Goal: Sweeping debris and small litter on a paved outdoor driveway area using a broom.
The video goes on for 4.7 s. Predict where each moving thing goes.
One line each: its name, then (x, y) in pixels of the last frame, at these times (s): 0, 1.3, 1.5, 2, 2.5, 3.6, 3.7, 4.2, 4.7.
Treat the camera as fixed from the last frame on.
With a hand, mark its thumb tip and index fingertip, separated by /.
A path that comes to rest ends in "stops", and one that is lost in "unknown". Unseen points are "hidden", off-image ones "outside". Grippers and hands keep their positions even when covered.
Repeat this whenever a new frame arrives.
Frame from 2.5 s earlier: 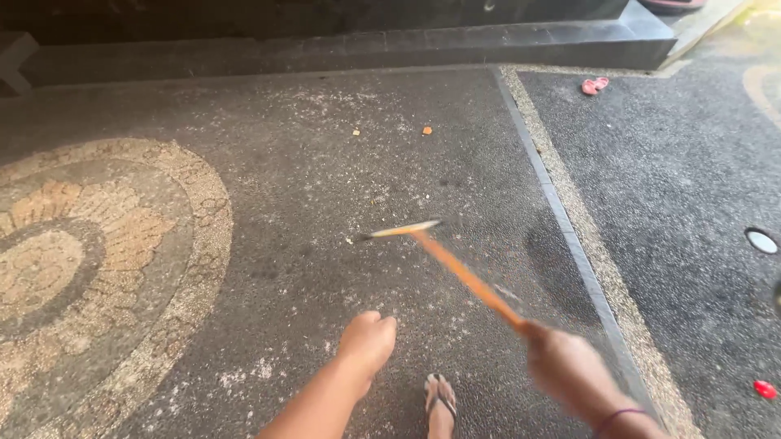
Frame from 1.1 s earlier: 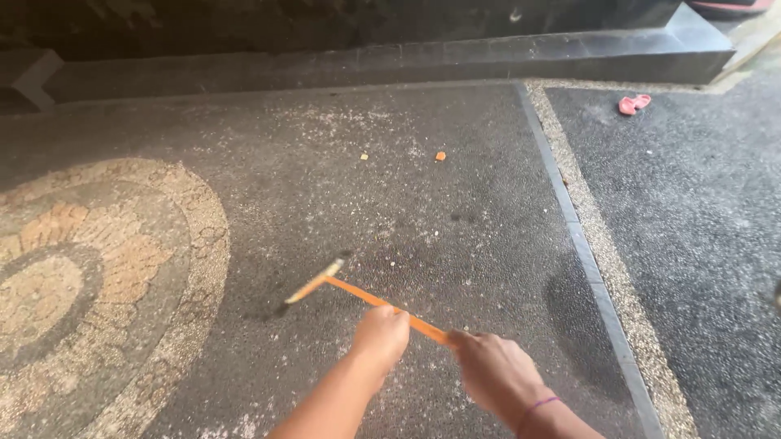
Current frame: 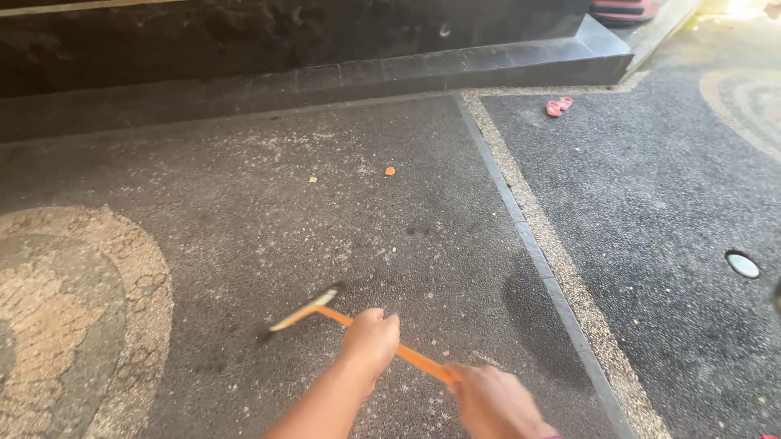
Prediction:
orange-handled broom: (344, 320) (372, 269) (481, 263) (295, 248) (457, 290) (380, 247) (442, 246) (361, 203) (388, 216)
left hand: (391, 319)/(385, 323) (320, 270)/(319, 270) (331, 267)/(334, 275) (322, 255)/(325, 257) (321, 260)/(324, 262) (314, 253)/(317, 253) (320, 251)/(320, 258) (334, 236)/(336, 238) (333, 208)/(333, 212)
right hand: (455, 387)/(446, 370) (450, 318)/(437, 306) (524, 315)/(522, 312) (388, 312)/(386, 302) (533, 373)/(548, 370) (442, 296)/(436, 282) (493, 296)/(490, 288) (421, 259)/(416, 253) (454, 255)/(446, 250)

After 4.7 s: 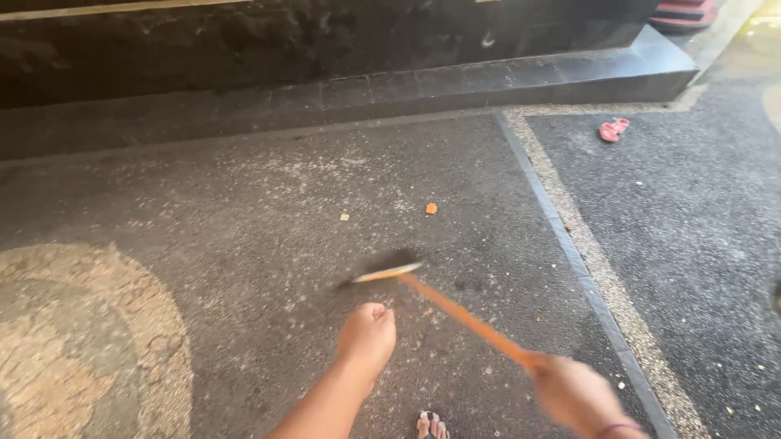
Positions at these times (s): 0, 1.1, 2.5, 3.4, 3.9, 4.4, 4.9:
orange-handled broom: (449, 306) (459, 285) (533, 241) (515, 228) (307, 218) (444, 219) (379, 163)
orange cracker-like scrap: (431, 209) (431, 209) (431, 209) (496, 206) (629, 194) stops
small pale square scrap: (344, 217) (344, 217) (344, 217) (504, 199) (641, 199) stops
left hand: (390, 313)/(386, 310) (401, 289)/(396, 288) (389, 267)/(386, 268) (356, 242)/(360, 248) (350, 231)/(349, 232) (342, 225)/(345, 234) (360, 207)/(359, 208)
right hand: (542, 374)/(525, 358) (547, 343)/(529, 325) (565, 301)/(568, 300) (548, 278)/(546, 276) (395, 280)/(394, 273) (493, 260)/(493, 260) (438, 214)/(430, 207)

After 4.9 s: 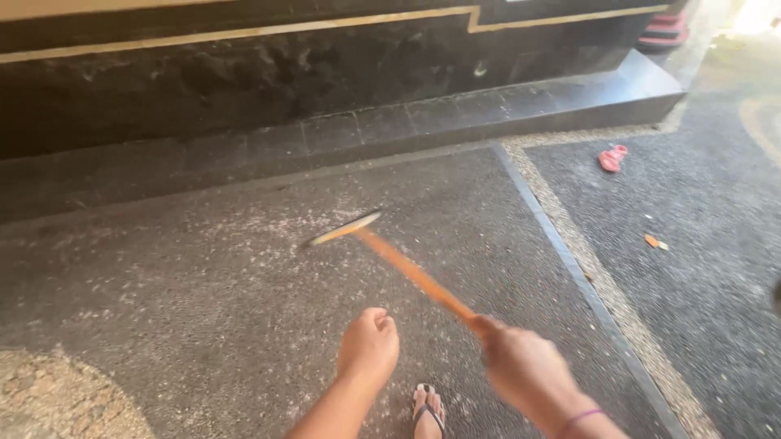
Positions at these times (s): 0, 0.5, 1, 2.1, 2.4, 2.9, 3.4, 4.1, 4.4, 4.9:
orange-handled broom: (405, 266) (441, 271) (489, 228) (472, 206) (363, 212) (530, 202) (374, 147) (528, 157) (410, 126) (494, 146)
left hand: (385, 319)/(379, 313) (385, 277)/(381, 276) (411, 263)/(407, 263) (424, 235)/(421, 237) (421, 207)/(418, 210) (415, 173)/(413, 178) (431, 161)/(429, 165) (452, 145)/(448, 150) (473, 130)/(471, 136) (468, 113)/(466, 119)
right hand: (492, 339)/(474, 321) (523, 324)/(507, 308) (553, 309)/(545, 294) (543, 269)/(531, 257) (444, 268)/(431, 250) (556, 247)/(557, 250) (440, 203)/(434, 190) (552, 200)/(554, 204) (467, 176)/(462, 170) (526, 177)/(525, 182)

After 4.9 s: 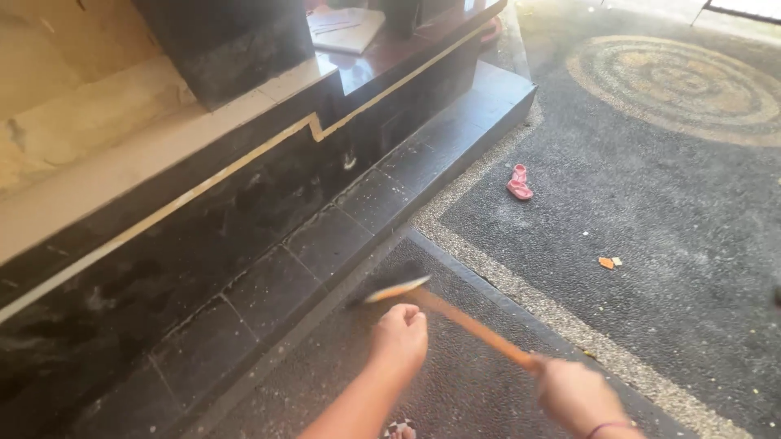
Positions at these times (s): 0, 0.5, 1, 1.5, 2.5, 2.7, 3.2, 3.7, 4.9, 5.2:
orange-handled broom: (464, 320) (347, 334) (445, 284) (471, 235) (602, 292) (595, 325) (587, 433) outside outside (501, 282)
left hand: (419, 314)/(414, 309) (422, 286)/(421, 284) (426, 262)/(424, 261) (456, 231)/(453, 232) (543, 210)/(545, 216) (537, 227)/(539, 235) (528, 277)/(529, 288) (504, 319)/(505, 330) (507, 232)/(510, 242) (513, 227)/(509, 237)
right hand: (540, 372)/(532, 363) (456, 387)/(445, 375) (529, 323)/(520, 314) (553, 277)/(552, 272) (603, 375)/(597, 389) (568, 412)/(557, 425) outside outside outside (449, 298)/(446, 298)

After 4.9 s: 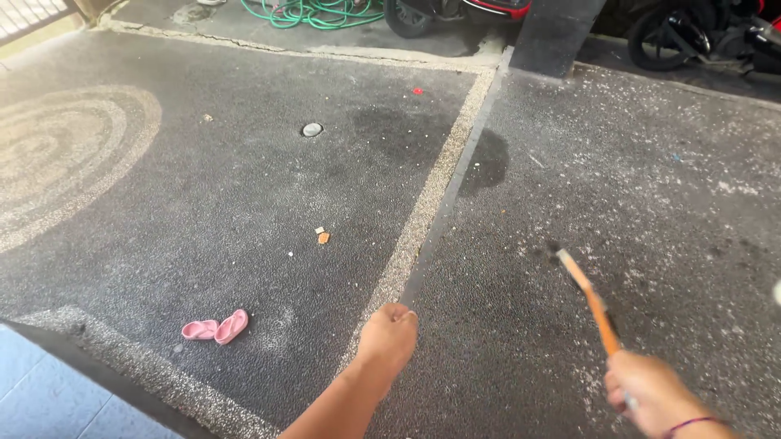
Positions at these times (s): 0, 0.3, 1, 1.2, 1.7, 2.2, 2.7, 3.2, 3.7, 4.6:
orange-handled broom: (598, 311) (417, 321) (620, 269) (555, 276) (419, 225) (572, 232) (378, 204) (549, 214) (383, 201) (431, 192)
small brown dry leaf: hidden hidden (407, 236) (407, 236) (392, 223) (386, 214) (348, 229) (312, 263) stops
left hand: (411, 315)/(406, 312) (402, 307)/(399, 313) (429, 279)/(425, 281) (433, 269)/(429, 272) (435, 247)/(431, 250) (444, 228)/(439, 232) (421, 211)/(419, 215) (416, 196)/(413, 202) (425, 184)/(424, 192) (428, 166)/(428, 174)
right hand: (611, 362)/(610, 365) (459, 381)/(451, 385) (625, 326)/(621, 325) (563, 337)/(558, 337) (476, 288)/(466, 278) (584, 276)/(584, 278) (441, 263)/(433, 255) (558, 247)/(556, 251) (452, 249)/(445, 248) (465, 214)/(455, 217)

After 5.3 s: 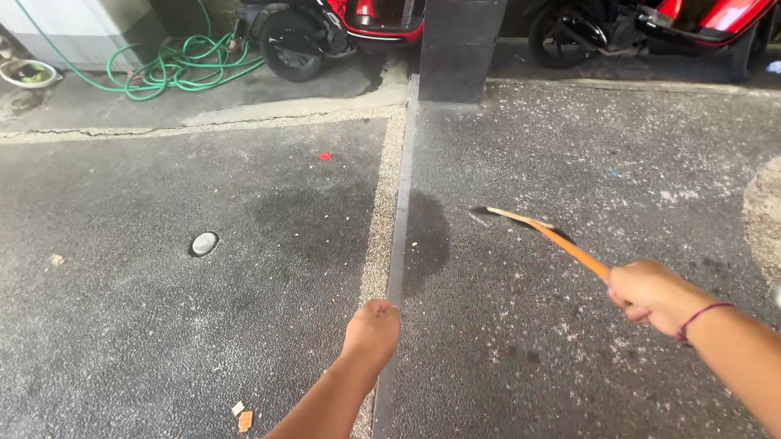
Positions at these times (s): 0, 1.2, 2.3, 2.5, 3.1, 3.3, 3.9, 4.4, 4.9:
orange-handled broom: (566, 245) (587, 198) (534, 141) (508, 170) (385, 183) (473, 117) (382, 212) (430, 89) (373, 167)
left hand: (393, 309)/(393, 309) (431, 235)/(426, 235) (403, 177)/(407, 184) (388, 183)/(392, 192) (377, 186)/(372, 195) (387, 177)/(383, 186) (364, 174)/(362, 186) (377, 164)/(376, 174) (366, 166)/(365, 176)
right hand: (613, 286)/(610, 291) (614, 249)/(603, 257) (562, 184)/(552, 181) (537, 205)/(529, 207) (460, 201)/(453, 202) (514, 150)/(509, 150) (425, 205)/(422, 210) (463, 116)/(461, 116) (426, 171)/(424, 178)

